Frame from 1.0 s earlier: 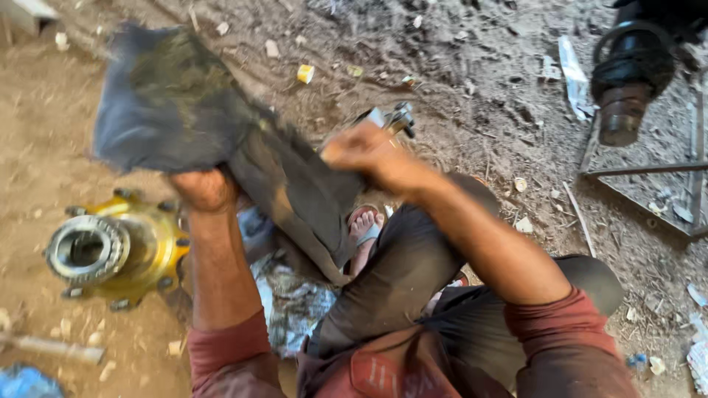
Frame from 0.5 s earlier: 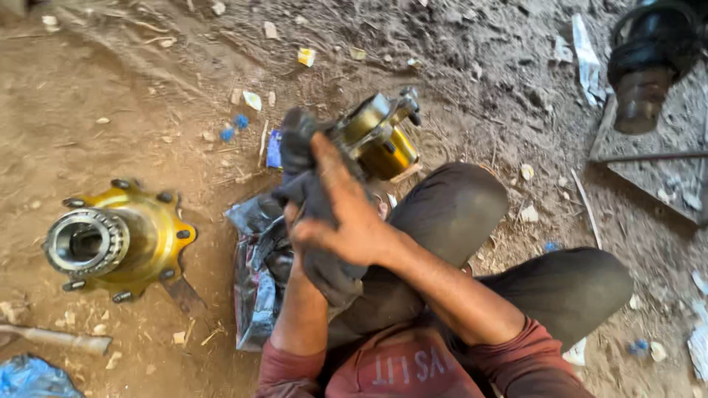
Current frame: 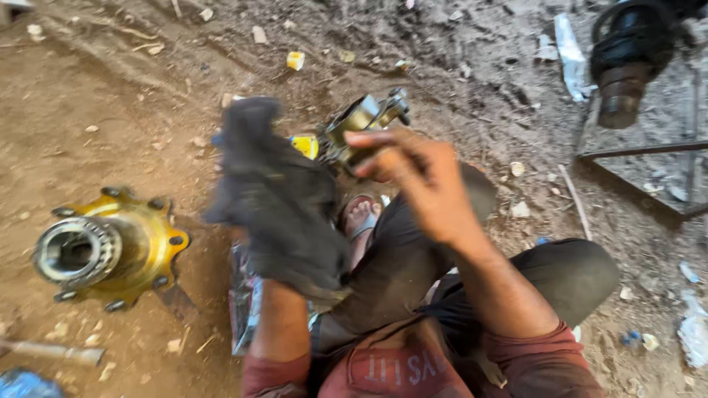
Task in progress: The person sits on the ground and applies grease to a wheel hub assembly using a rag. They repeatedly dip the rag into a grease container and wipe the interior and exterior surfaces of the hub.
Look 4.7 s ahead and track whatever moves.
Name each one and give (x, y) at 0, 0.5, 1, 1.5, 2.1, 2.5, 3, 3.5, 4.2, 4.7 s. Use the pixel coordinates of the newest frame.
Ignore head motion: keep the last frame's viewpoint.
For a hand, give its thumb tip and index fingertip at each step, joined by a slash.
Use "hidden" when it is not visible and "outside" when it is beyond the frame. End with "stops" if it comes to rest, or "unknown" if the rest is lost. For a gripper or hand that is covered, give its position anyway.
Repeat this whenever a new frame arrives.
dark grey rag: (277, 201) (287, 177) (443, 201) (522, 198) stops
left hand: (288, 190)/(297, 180) (291, 187)/(297, 178) (488, 245)/(486, 237) (476, 281)/(456, 268) (472, 154)/(476, 138) (460, 163)/(465, 146) (455, 169)/(462, 150) stops
right hand: (379, 160)/(351, 148) (479, 117)/(396, 145) (629, 131)/(537, 141) (508, 160)/(482, 156) (481, 165)/(472, 150) (466, 171)/(462, 156) (466, 174)/(466, 159) (462, 175)/(460, 162) (460, 175)/(461, 161) (455, 179)/(458, 165)

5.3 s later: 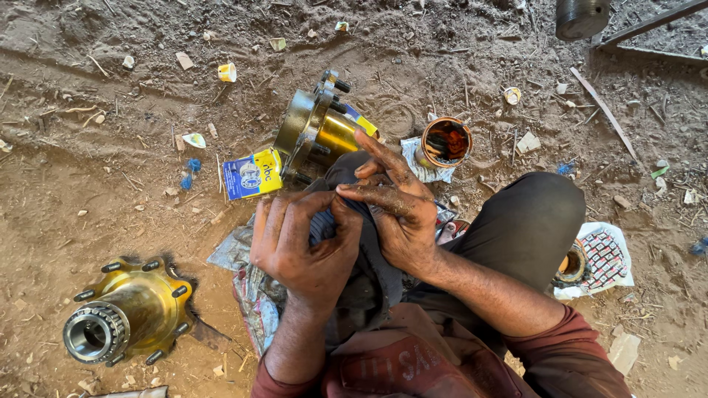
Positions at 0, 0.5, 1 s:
left hand: (335, 200)/(326, 196) (318, 195)/(314, 192) (320, 184)/(317, 178)
right hand: (360, 197)/(344, 190) (362, 185)/(352, 173) (377, 172)/(367, 157)

